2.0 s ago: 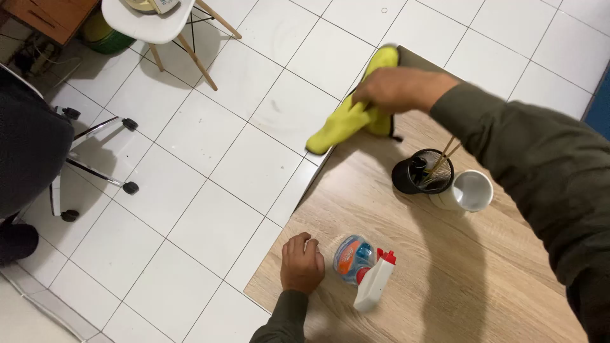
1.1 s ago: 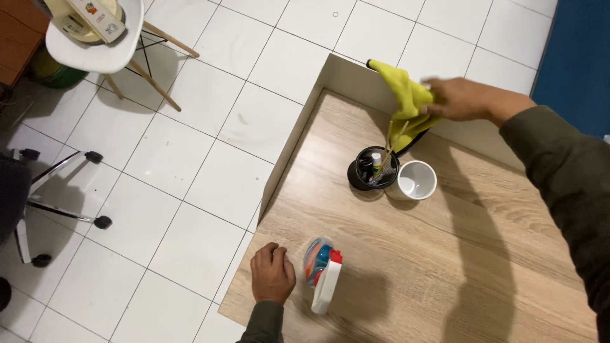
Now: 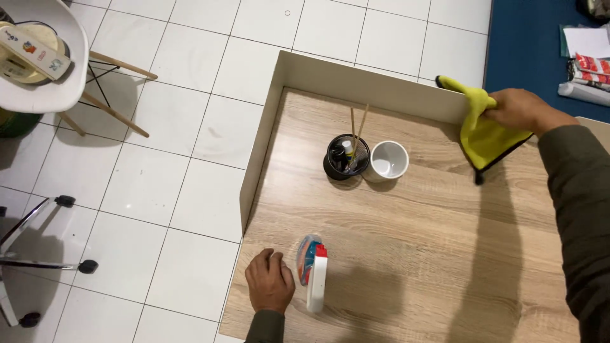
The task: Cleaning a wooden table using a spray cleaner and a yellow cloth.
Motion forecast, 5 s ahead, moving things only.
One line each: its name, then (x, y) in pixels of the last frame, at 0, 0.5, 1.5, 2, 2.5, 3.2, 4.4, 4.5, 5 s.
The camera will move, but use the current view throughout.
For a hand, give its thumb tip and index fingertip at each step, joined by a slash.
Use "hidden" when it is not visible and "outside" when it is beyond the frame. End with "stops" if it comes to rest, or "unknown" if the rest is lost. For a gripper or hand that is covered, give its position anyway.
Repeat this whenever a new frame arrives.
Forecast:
yellow cloth with black trim: (486, 131) (403, 101) (550, 131) outside (606, 145) outside outside outside outside
spray bottle of blue cleaner: (312, 269) (320, 264) (325, 242) stops
left hand: (282, 264)/(279, 254) (310, 290)/(300, 277) (449, 226)/(449, 216) (453, 223)/(452, 214) (492, 222)/(490, 212) (586, 240)/(588, 227) (580, 238)/(579, 225) (580, 239)/(580, 226) (582, 236)/(585, 224)
right hand: (479, 116)/(476, 110) (401, 88)/(404, 77) (546, 128)/(541, 106) outside (607, 138)/(604, 119) outside outside outside outside

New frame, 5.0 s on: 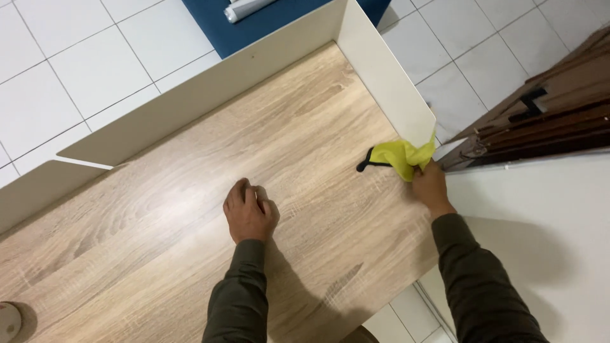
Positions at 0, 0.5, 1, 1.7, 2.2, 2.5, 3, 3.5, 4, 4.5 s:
yellow cloth with black trim: (400, 156) (352, 244) (230, 322) outside outside outside outside (259, 322) outside (222, 342)
spray bottle of blue cleaner: outside outside outside outside outside outside outside (502, 342) (514, 327) (511, 301)
left hand: (261, 201)/(255, 188) (272, 258)/(267, 234) outside outside outside outside outside (290, 313)/(276, 284) (256, 334)/(238, 315) (253, 334)/(236, 317)
right hand: (419, 164)/(419, 159) (360, 257)/(355, 238) outside/(235, 316) outside outside outside outside/(465, 311) (474, 314)/(457, 278) (484, 298)/(467, 266) (474, 275)/(464, 261)

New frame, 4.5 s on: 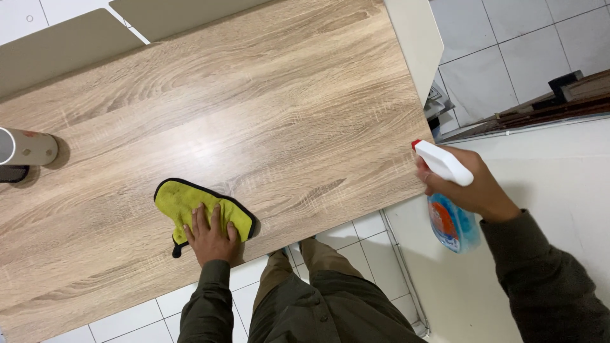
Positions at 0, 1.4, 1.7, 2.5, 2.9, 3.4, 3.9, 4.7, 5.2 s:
yellow cloth with black trim: (200, 212) (130, 271) (111, 280) (65, 294) (58, 298) outside (22, 297) (25, 289) (27, 288)
spray bottle of blue cleaner: (450, 208) (331, 188) (304, 218) (211, 180) (215, 245) (108, 254) (178, 182) (100, 87) (26, 85)
left hand: (229, 224)/(217, 206) (166, 273)/(144, 269) (151, 282)/(125, 281) (108, 301)/(79, 301) (96, 312)/(74, 305) outside (69, 307)/(43, 306) (86, 285)/(61, 287) (90, 296)/(62, 298)
right hand: (422, 176)/(418, 168) (294, 167)/(290, 155) (262, 209)/(259, 200) (159, 161)/(162, 152) (174, 245)/(174, 236) (47, 269)/(55, 257) (131, 179)/(132, 167) (33, 96)/(43, 91) outside

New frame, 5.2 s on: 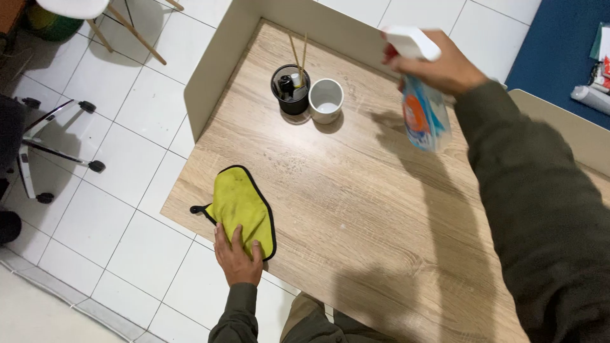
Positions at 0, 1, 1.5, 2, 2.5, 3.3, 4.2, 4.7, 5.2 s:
yellow cloth with black trim: (242, 210) (175, 258) (166, 272) (211, 260) (331, 292) (362, 335) outside outside outside
spray bottle of blue cleaner: (419, 97) (323, 239) (319, 254) (427, 323) outside outside outside outside outside
left hand: (254, 242)/(238, 225) (172, 292)/(163, 282) (160, 306)/(151, 295) (199, 297)/(192, 286) (290, 320)/(297, 308) (322, 339)/(331, 329) outside/(365, 338) outside outside
right hand: (392, 70)/(385, 56) (259, 231)/(263, 218) (265, 253)/(270, 233) outside/(449, 328) outside outside outside outside outside

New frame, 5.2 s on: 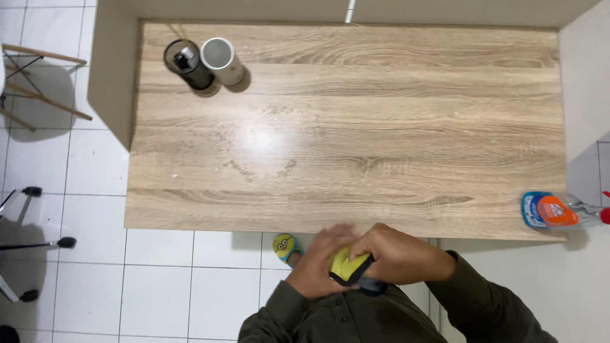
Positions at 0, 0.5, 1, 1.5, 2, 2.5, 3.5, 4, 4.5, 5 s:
yellow cloth with black trim: (350, 265) (314, 175) (296, 169) (315, 165) (276, 185) (336, 91) (290, 140) (287, 166) (340, 95) (303, 184)
left hand: (358, 288)/(358, 237) (230, 196)/(235, 183) (259, 214)/(265, 197) (248, 238)/(252, 220) (236, 215)/(234, 201) (237, 216)/(234, 203) (241, 205)/(239, 191) (250, 185)/(250, 172) (254, 182)/(255, 170) (253, 183)/(255, 171)
right hand: (363, 270)/(357, 269) (391, 158)/(369, 151) (369, 196)/(353, 188) (286, 182)/(291, 152) (253, 215)/(249, 187) (303, 102)/(316, 76) (263, 159)/(268, 130) (266, 173)/(264, 150) (321, 91)/(338, 69) (289, 182)/(299, 168)

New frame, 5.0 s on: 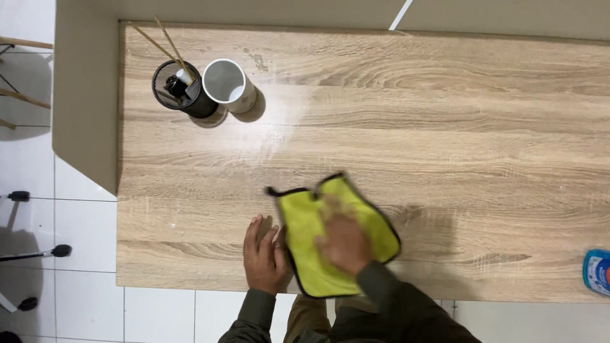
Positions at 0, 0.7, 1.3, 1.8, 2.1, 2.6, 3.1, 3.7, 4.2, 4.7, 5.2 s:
yellow cloth with black trim: (334, 236) (346, 227) (330, 246) (336, 196) (343, 239) (337, 194) (380, 164) (393, 158) (394, 168) (397, 183) (302, 206)
left hand: (273, 242)/(275, 228) (280, 243)/(284, 227) (277, 226)/(280, 208) (283, 223)/(289, 204) (290, 223)/(299, 203) (294, 226)/(302, 208) (287, 215)/(292, 196) (268, 180)/(264, 160) (265, 181)/(264, 158) (244, 116)/(213, 92) (235, 118)/(228, 104)
right hand: (316, 236)/(327, 212) (325, 227)/(337, 196) (301, 260)/(304, 226) (313, 199)/(325, 177) (325, 237)/(337, 210) (316, 195)/(323, 163) (355, 156)/(374, 130) (366, 155)/(386, 128) (372, 154)/(392, 132) (369, 178)/(394, 154) (276, 225)/(278, 191)

